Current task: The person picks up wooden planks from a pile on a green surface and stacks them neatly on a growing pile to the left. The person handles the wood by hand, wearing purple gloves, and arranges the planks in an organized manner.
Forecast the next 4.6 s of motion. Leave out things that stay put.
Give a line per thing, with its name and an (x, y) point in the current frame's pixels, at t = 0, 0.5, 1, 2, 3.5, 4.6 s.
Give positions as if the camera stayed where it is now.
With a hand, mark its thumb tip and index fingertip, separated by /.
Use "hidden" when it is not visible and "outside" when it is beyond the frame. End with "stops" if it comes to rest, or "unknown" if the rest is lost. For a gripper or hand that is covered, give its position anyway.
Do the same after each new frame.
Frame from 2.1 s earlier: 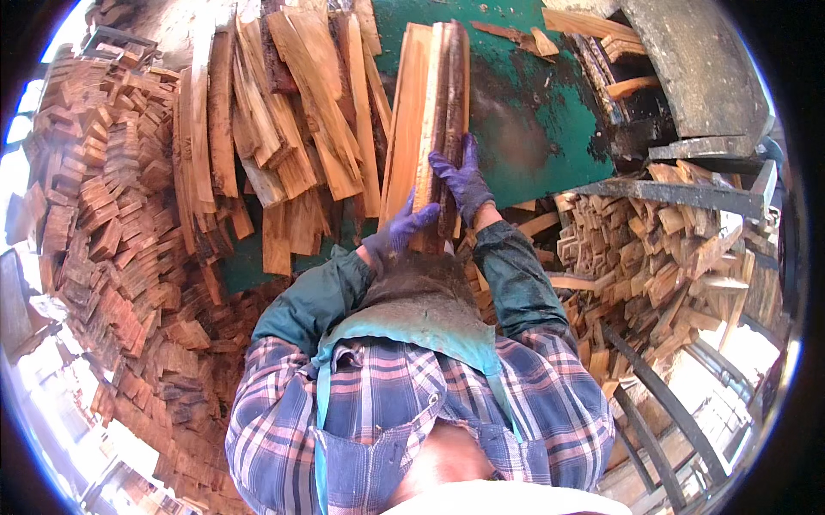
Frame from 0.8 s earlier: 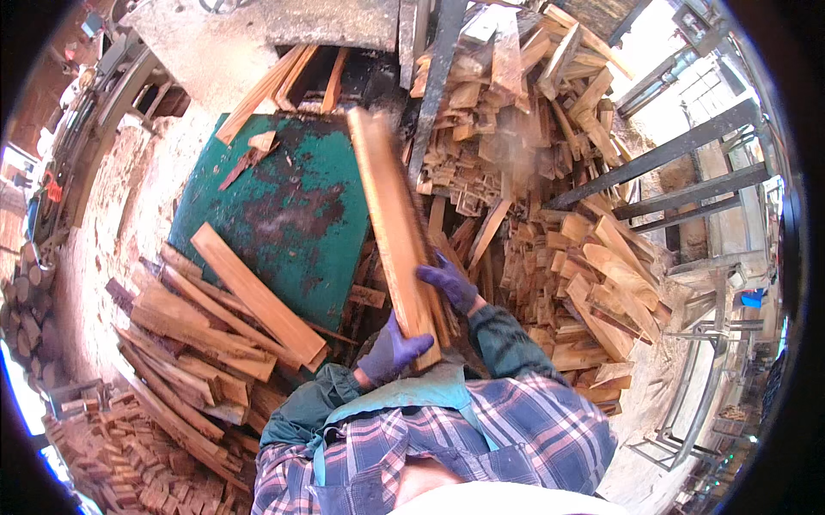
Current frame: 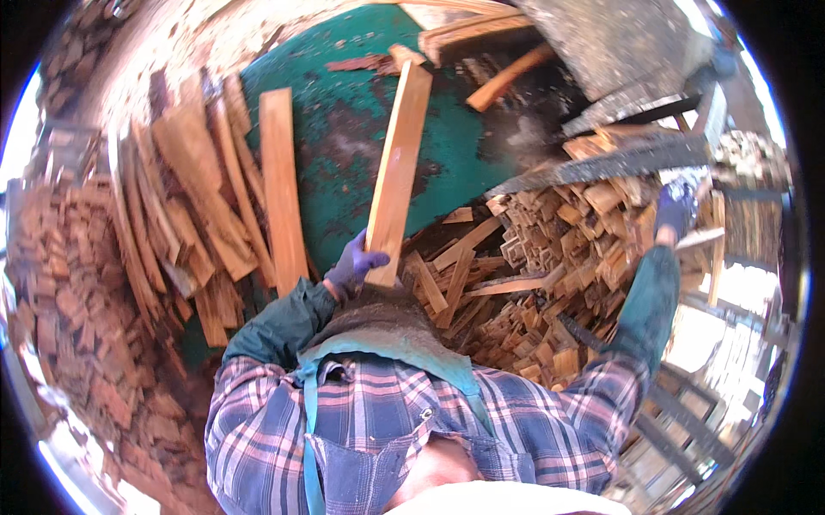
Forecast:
flat light wooden plank: (281, 187) (283, 181) (287, 204) (311, 161) (317, 170) (317, 170)
smooth pale wooden plank: (397, 174) (389, 182) (368, 191) (328, 167) (322, 172) (322, 172)
bundle of sawn planks: (474, 32) (474, 32) (474, 32) (443, 46) (221, 236) (278, 176)
thin bark-edged plank: hidden hidden hidden hidden (273, 196) (399, 180)
left hand: (387, 257)/(385, 231) (327, 229)/(291, 195) (289, 201)/(283, 177) (334, 176)/(297, 156) (252, 266)/(258, 256) (308, 201)/(299, 173)
right hand: (669, 177)/(685, 179) (380, 190)/(378, 189) (359, 201)/(363, 200) (410, 41)/(435, 60) (252, 203)/(279, 196) (386, 164)/(388, 153)

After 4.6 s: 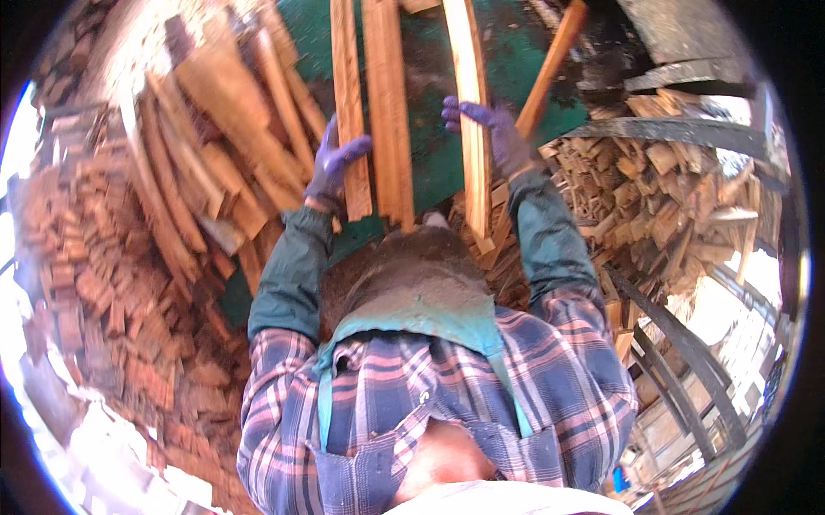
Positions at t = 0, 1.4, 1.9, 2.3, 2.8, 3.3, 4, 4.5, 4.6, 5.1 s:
bundle of sawn planks: (351, 109) (348, 93) (408, 170) (414, 171) stops
thin bark-edged plank: (472, 118) (520, 367) (487, 390) (493, 396) hidden hidden hidden hidden hidden hidden
broad tan wooden slab: hidden hidden (515, 377) (513, 378) (503, 391) (630, 324) hidden hidden hidden hidden
bunch of wide wooden slabs: hidden (583, 348) (583, 348) (583, 348) (583, 348) (586, 331) (569, 336) (547, 311) (550, 313) (552, 342)
left hand: (372, 139)/(355, 109) (372, 74)/(341, 34) (441, 174)/(452, 159) (496, 318)/(502, 310) (492, 267)/(498, 258) (579, 252)/(578, 250) (556, 314)/(559, 304) (571, 266)/(576, 273) (571, 254)/(569, 247) (547, 337)/(557, 321)
right hand: (463, 100)/(459, 88) (534, 374)/(531, 378) (519, 396)/(514, 391) (512, 366)/(505, 359) (488, 392)/(488, 380) (627, 333)/(631, 326) (602, 319)/(597, 317) (584, 304)/(583, 304) (583, 310)/(583, 307) (576, 342)/(576, 339)

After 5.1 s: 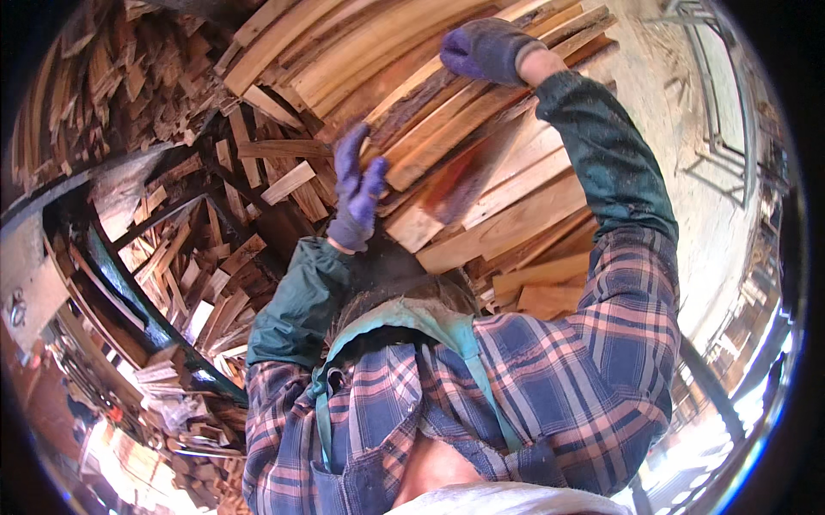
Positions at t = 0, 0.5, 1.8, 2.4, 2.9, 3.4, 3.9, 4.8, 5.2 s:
bundle of sawn planks: (161, 376) (161, 376) (161, 376) (161, 376) (161, 376) (161, 376) (161, 376) (177, 391) (187, 382)
bunch of wide wooden slabs: (445, 109) (417, 79) (411, 97) hidden hidden hidden hidden hidden hidden
pale wooden boards: hidden hidden hidden hidden (132, 365) (130, 354) (130, 391) (164, 404) (167, 399)
rough-edged tan plank: hidden hidden hidden hidden hidden hidden hidden (167, 348) (183, 340)
short tan wooden board: hidden hidden hidden hidden (133, 354) (133, 354) (132, 337) hidden hidden
left hand: (376, 160)/(357, 126) (314, 131)/(311, 119) (374, 200)/(394, 192) (242, 314)/(241, 305) (178, 372)/(170, 380) (156, 364)/(149, 371) (153, 325)/(148, 324) (194, 385)/(194, 391) (211, 380)/(214, 381)
right hand: (441, 55)/(448, 48) (401, 51)/(409, 45) (516, 107)/(514, 104) (241, 261)/(235, 250) (177, 352)/(172, 323) (144, 327)/(138, 311) (144, 349)/(147, 334) (181, 363)/(171, 338) (194, 354)/(203, 335)

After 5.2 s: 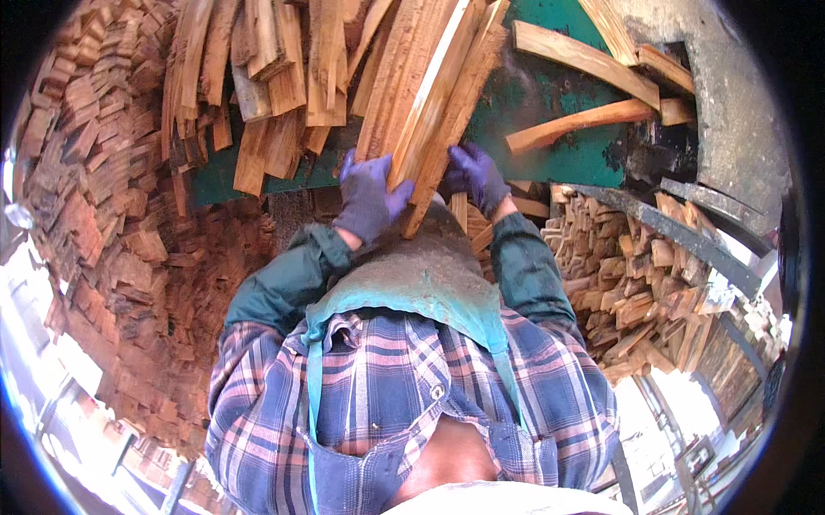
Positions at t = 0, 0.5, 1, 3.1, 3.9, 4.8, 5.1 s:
bundle of sawn planks: (402, 84) (413, 84) (421, 88) (443, 79) hidden (22, 270) hidden
pale wooden boards: (436, 93) (449, 101) (459, 119) hidden hidden hidden hidden
rough-edged tan plank: (458, 122) (468, 140) (539, 373) hidden hidden hidden hidden
left hand: (413, 187)/(395, 157) (446, 147)/(464, 126) (439, 129)/(436, 123) (450, 132)/(405, 86) (85, 230)/(16, 256) unknown
right hand: (445, 153)/(444, 149) (445, 197)/(446, 182) (500, 365)/(506, 353) (511, 95)/(475, 87) unknown

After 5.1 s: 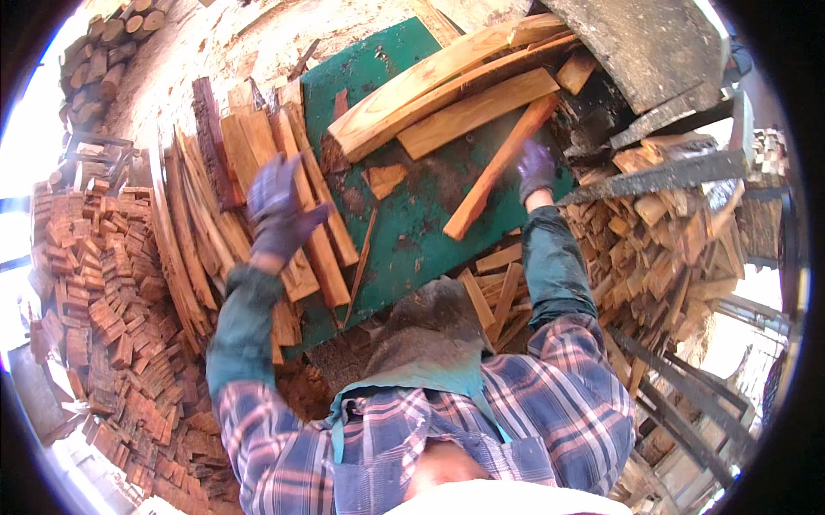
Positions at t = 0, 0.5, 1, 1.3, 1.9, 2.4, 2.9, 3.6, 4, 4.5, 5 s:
narrow reddish wood strip: (500, 165) (482, 152) (423, 221) (275, 212) (273, 185) stops
wide grained wooden plank: (477, 112) (472, 125) (406, 192) (246, 196) (210, 219) (210, 219) (210, 219) (210, 219) (210, 219) (204, 220) (198, 221)
pair of light wooden planks: (432, 88) (413, 114) (336, 230) (196, 275) (345, 194) (441, 203) (459, 181) (508, 150) (476, 170) (354, 220) (354, 220)
long dark bark slab: hidden (303, 92) (303, 92) (303, 92) (303, 92) (303, 92) (303, 92) (313, 80) (258, 113) (425, 220) (467, 307)
left hand: (322, 204)/(293, 160) (395, 162)/(370, 130) (354, 263)/(331, 245) (229, 302)/(215, 296) (353, 260)/(343, 223) (413, 230)/(418, 217) (466, 280)/(465, 253) (316, 89)/(318, 78) (247, 119)/(263, 98) (380, 147)/(391, 100) (207, 229)/(196, 209)
right hand: (530, 141)/(526, 142) (489, 102)/(503, 112) (404, 164)/(408, 151) (239, 179)/(251, 162) (368, 191)/(362, 182) (475, 177)/(475, 175) (454, 200)/(467, 186) (513, 196)/(539, 174) (468, 202)/(494, 182) (469, 293)/(474, 283) (472, 324)/(477, 322)

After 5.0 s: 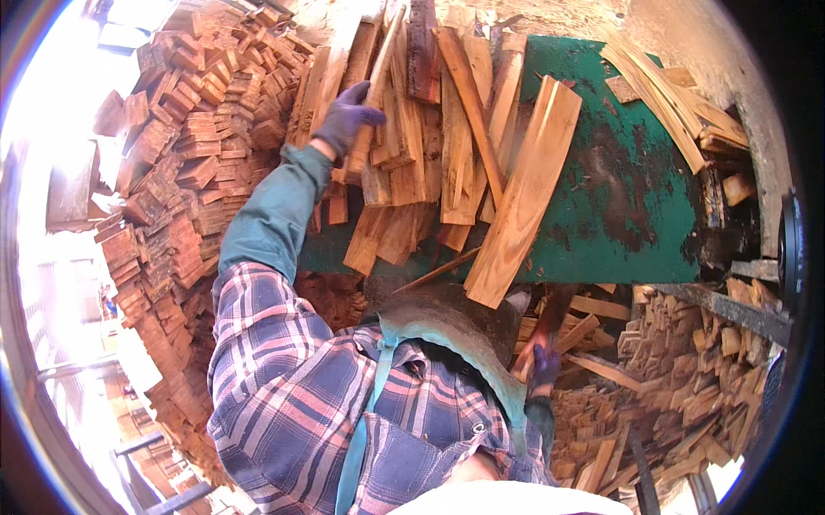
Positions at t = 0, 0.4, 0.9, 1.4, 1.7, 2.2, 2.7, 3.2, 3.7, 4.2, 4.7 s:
wide grained wooden plank: (376, 93) (382, 118) (563, 211) (571, 362) hidden hidden hidden hidden hidden hidden hidden
pair of light wooden planks: (526, 191) (526, 191) (526, 191) (526, 191) (526, 191) (526, 191) (526, 191) (526, 191) (526, 191) (532, 181) (662, 234)
plank with reddish bark patch: hidden (350, 103) hidden hidden hidden (356, 99) (353, 85) (327, 112) (321, 105) stops
left hand: (380, 105)/(373, 83) (370, 139)/(377, 121) (526, 249)/(547, 220) (496, 193)/(498, 165) (490, 227)/(483, 219) (346, 125)/(315, 111) (365, 147)/(342, 119) (318, 152)/(314, 144) (478, 246)/(464, 208) (525, 278)/(506, 242) (597, 160)/(609, 119)
right hand: (539, 346)/(541, 347) (537, 299)/(532, 299) (508, 272)/(505, 253) (528, 369)/(530, 364) (539, 423)/(538, 421) (582, 320)/(583, 308) (561, 266)/(562, 258) (591, 212)/(588, 202) (558, 135)/(586, 120) (539, 179)/(529, 192) (656, 252)/(642, 237)

